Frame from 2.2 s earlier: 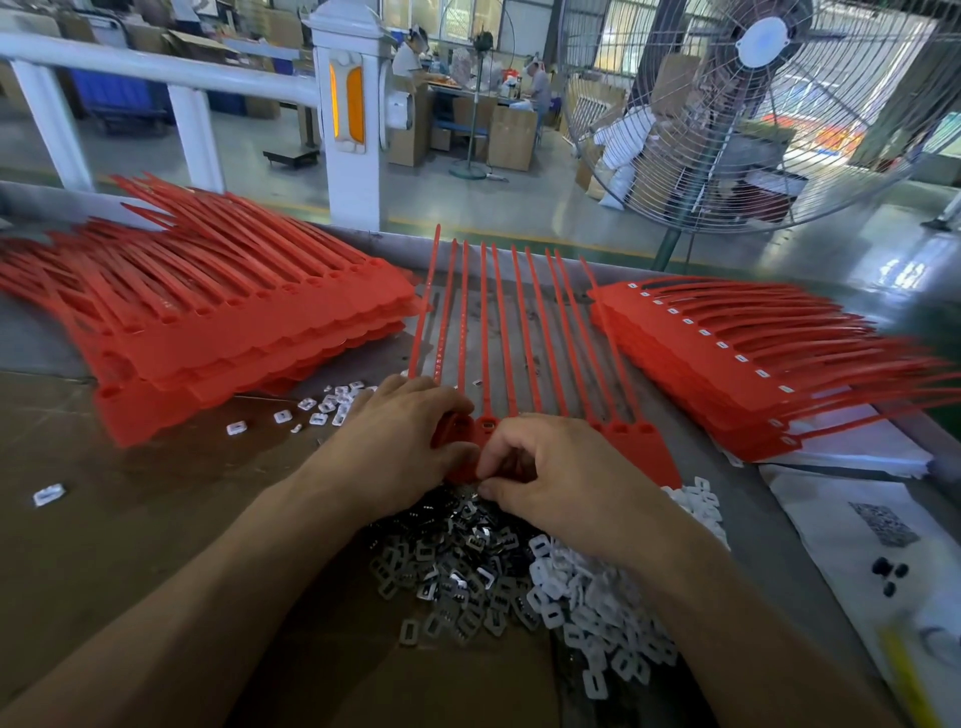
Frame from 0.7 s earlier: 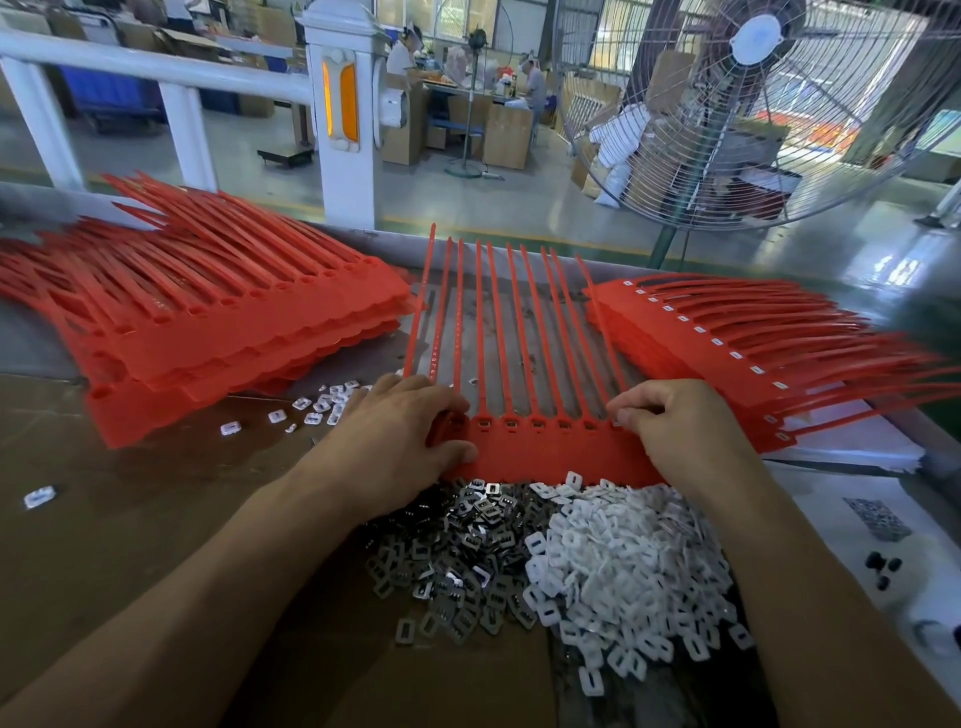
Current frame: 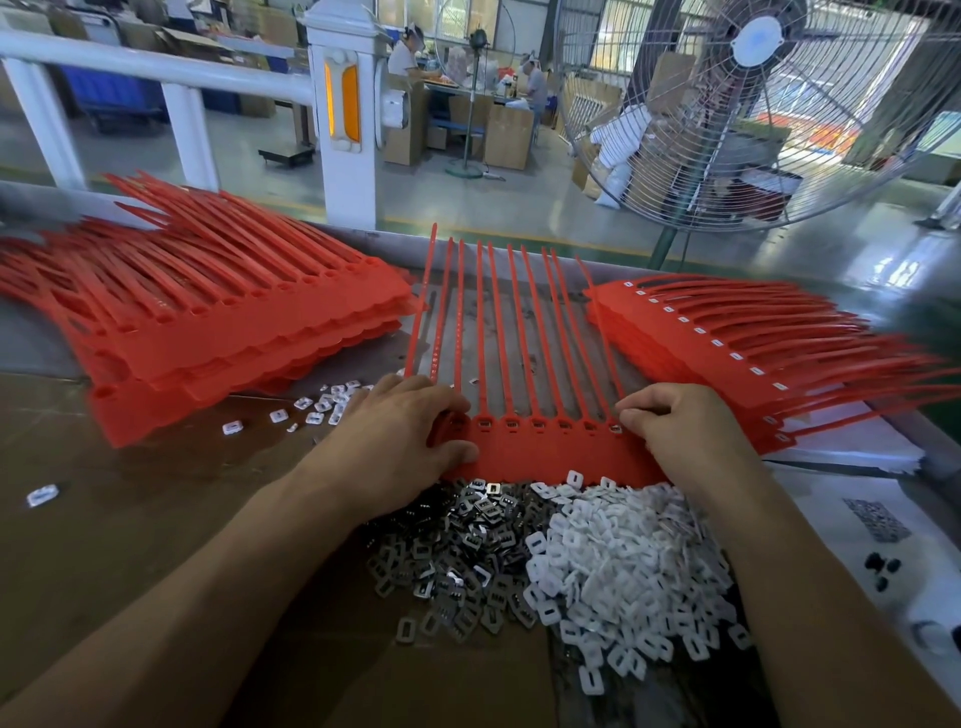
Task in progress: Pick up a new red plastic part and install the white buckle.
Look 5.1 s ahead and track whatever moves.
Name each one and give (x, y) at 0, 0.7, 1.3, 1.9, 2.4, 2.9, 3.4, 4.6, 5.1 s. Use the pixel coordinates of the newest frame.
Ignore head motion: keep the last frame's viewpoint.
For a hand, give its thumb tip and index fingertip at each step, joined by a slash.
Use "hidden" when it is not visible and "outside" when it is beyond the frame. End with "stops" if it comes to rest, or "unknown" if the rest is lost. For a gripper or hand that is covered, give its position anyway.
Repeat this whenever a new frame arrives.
small metal clip: hidden hidden hidden hidden (467, 474) (481, 457) (508, 421) (635, 433) (638, 431)
right hand: (621, 409)/(610, 407) (612, 412)/(610, 413) (488, 485)/(492, 481) (462, 484)/(465, 481) (468, 468)/(472, 474) (483, 461)/(486, 461) (517, 424)/(509, 425) (632, 423)/(630, 436) (640, 417)/(636, 426)

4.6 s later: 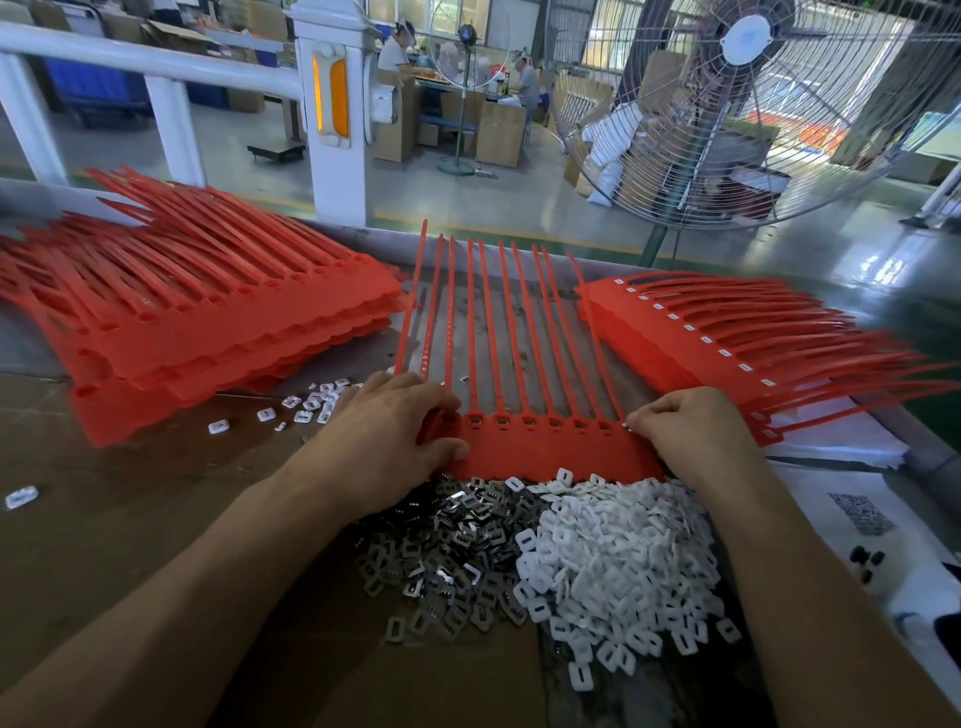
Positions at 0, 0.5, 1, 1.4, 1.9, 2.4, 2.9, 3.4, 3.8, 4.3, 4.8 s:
white plastic buckle: hidden hidden hidden (551, 482) (555, 481) (535, 404) (497, 397) (409, 386) (403, 401) (398, 405) (403, 410)
left hand: (470, 437)/(464, 390) (468, 436)/(462, 390) (470, 433)/(463, 387) (472, 431)/(465, 385) (477, 431)/(469, 385) (485, 412)/(481, 382) (513, 410)/(501, 395) (420, 387)/(409, 386) (407, 398)/(403, 394) (400, 373)/(398, 384) (410, 390)/(394, 410)
right hand: (624, 416)/(623, 429) (633, 411)/(628, 419) (632, 401)/(627, 408) (633, 394)/(630, 399) (553, 470)/(567, 469) (538, 393)/(544, 392) (513, 393)/(518, 387) (527, 388)/(521, 393) (516, 403)/(513, 415) stops

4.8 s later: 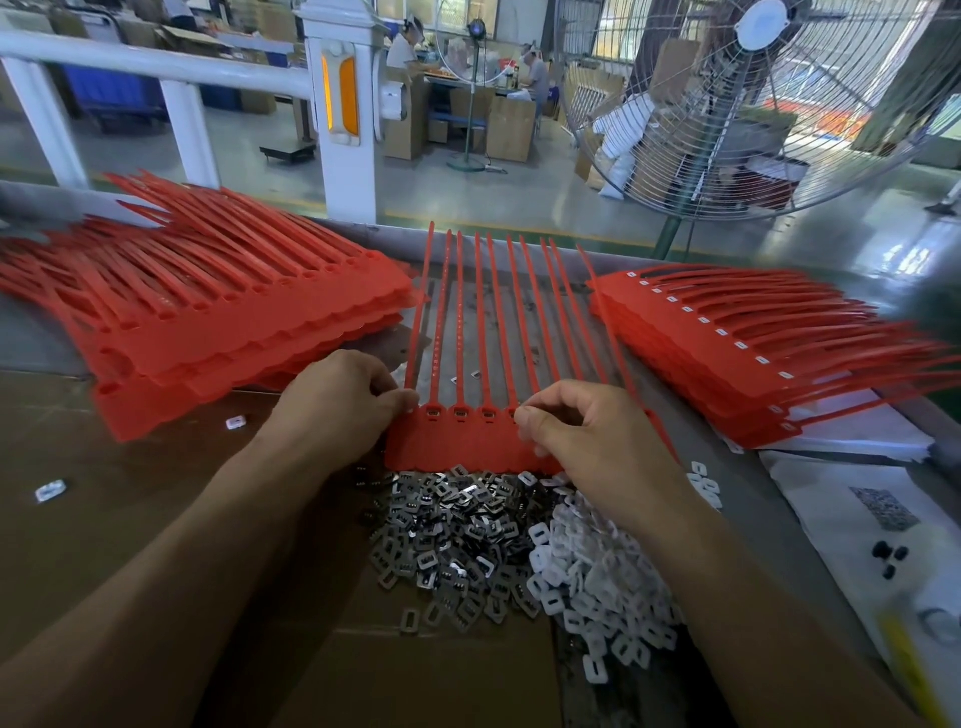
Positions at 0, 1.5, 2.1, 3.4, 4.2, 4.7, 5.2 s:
white plastic buckle: (527, 479) (523, 469) (523, 407) (438, 411) stops
left hand: (417, 389)/(401, 409) (415, 389)/(401, 407) (501, 413)/(516, 387) (445, 402)/(439, 397) (405, 404)/(452, 406) (429, 402)/(454, 399) (401, 405)/(435, 409)
right hand: (518, 406)/(515, 418) (517, 458)/(517, 469) (532, 405)/(521, 409) (533, 395)/(527, 407) (524, 406)/(523, 421) (536, 436)/(545, 446) (545, 474)/(550, 470)

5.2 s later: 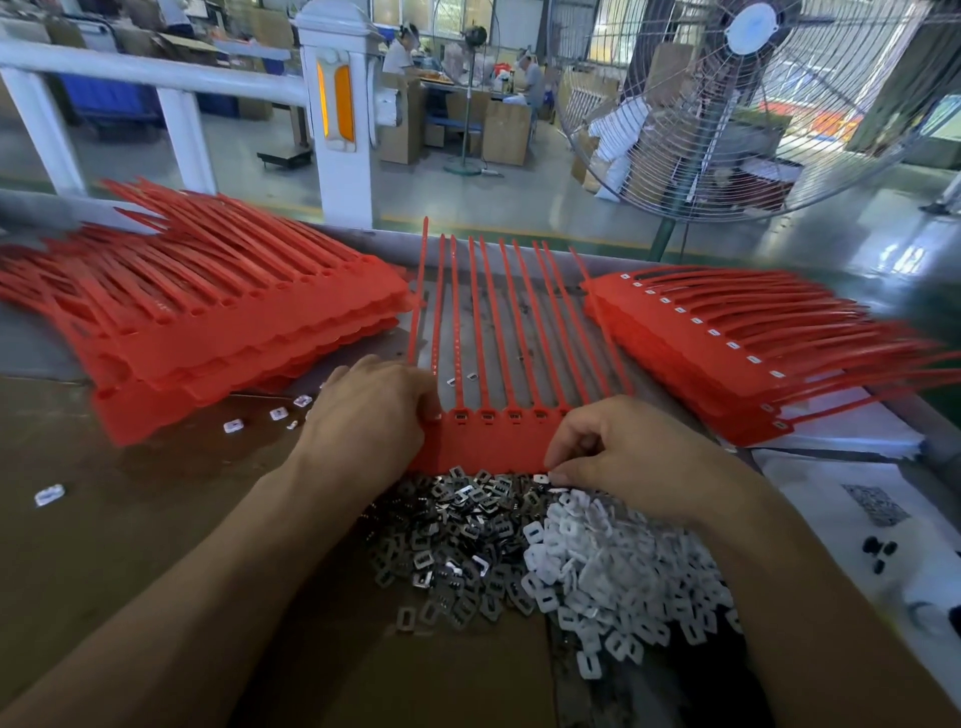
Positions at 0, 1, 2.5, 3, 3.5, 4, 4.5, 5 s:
white plastic buckle: (541, 479) (541, 479) (541, 479) (541, 479) (540, 479) (529, 458) (508, 427) (504, 410)
left hand: (401, 407)/(435, 410) (432, 395)/(442, 396) (405, 373)/(396, 374) (348, 383)/(365, 363) (442, 391)/(452, 388) (461, 404)/(472, 401) (486, 413)/(494, 402) (512, 424)/(505, 409)
right hand: (545, 473)/(549, 470) (546, 475)/(551, 468) (542, 425)/(540, 426) (548, 455)/(539, 456) (542, 475)/(528, 478) (529, 445)/(527, 455) (507, 423)/(508, 417) (513, 411)/(518, 403)

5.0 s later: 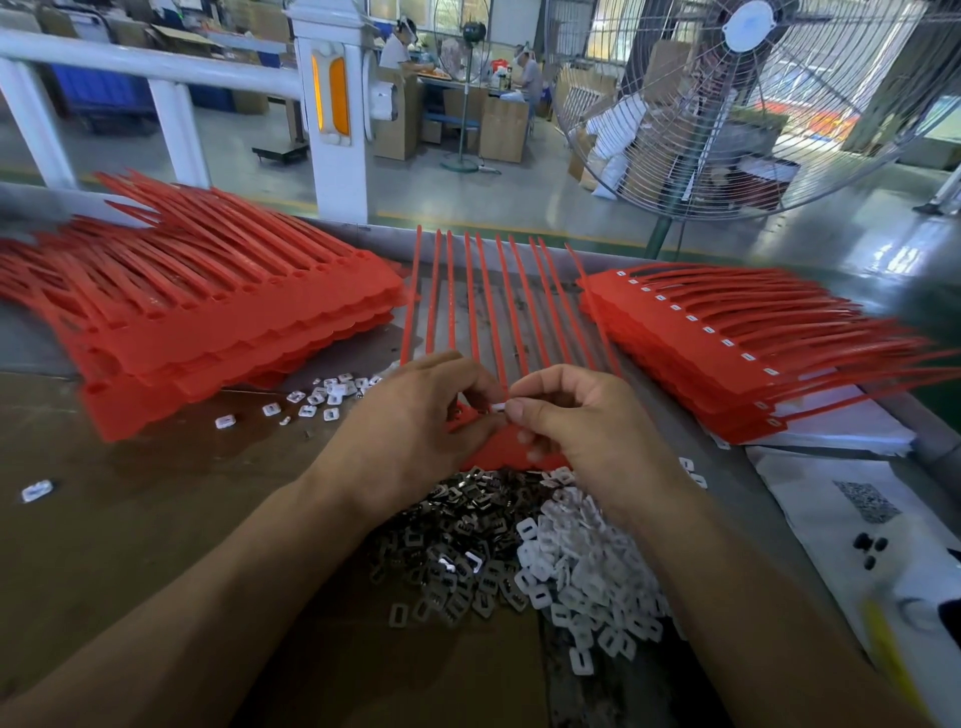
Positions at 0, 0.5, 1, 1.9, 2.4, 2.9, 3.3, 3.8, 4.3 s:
white plastic buckle: (497, 407) (445, 395) (455, 408) hidden hidden hidden (458, 412) stops
white plastic buckle: hidden hidden hidden hidden hidden hidden (552, 506) (552, 508) (535, 433)
left hand: (505, 421)/(498, 406) (446, 392)/(444, 382) (463, 399)/(460, 390) (442, 405)/(474, 401) (439, 417)/(467, 405) (428, 409)/(462, 406) (437, 404)/(460, 385) (435, 406)/(462, 386) (441, 412)/(471, 395)
right hand: (506, 408)/(511, 400) (512, 401)/(513, 417) (508, 409)/(512, 424) (501, 414)/(504, 422) (495, 418)/(498, 425) (539, 463)/(545, 468) (554, 534)/(541, 495) (545, 504)/(544, 496) (538, 436)/(527, 431)

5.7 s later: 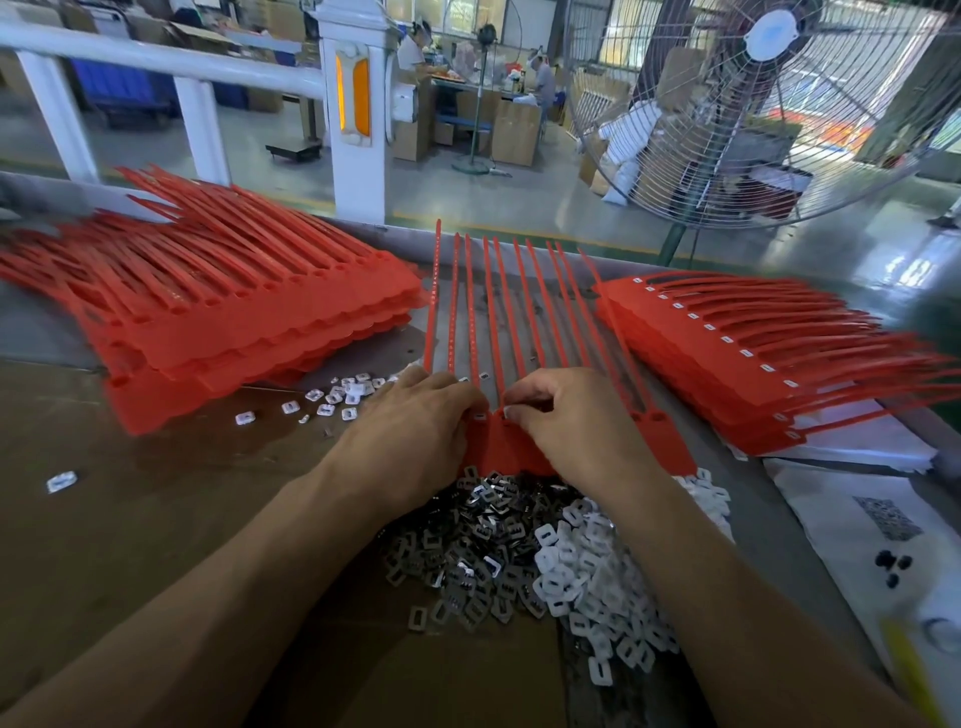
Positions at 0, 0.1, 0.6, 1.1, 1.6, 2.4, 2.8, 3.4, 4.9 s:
white plastic buckle: hidden hidden hidden hidden hidden (546, 536) (541, 537) (557, 413) (526, 414)
right hand: (506, 403)/(498, 395) (506, 404)/(496, 394) (514, 405)/(498, 391) (525, 412)/(506, 406) (522, 414)/(494, 407) (533, 450)/(532, 454) (535, 552)/(536, 520) (562, 412)/(556, 413) (533, 399)/(525, 402)

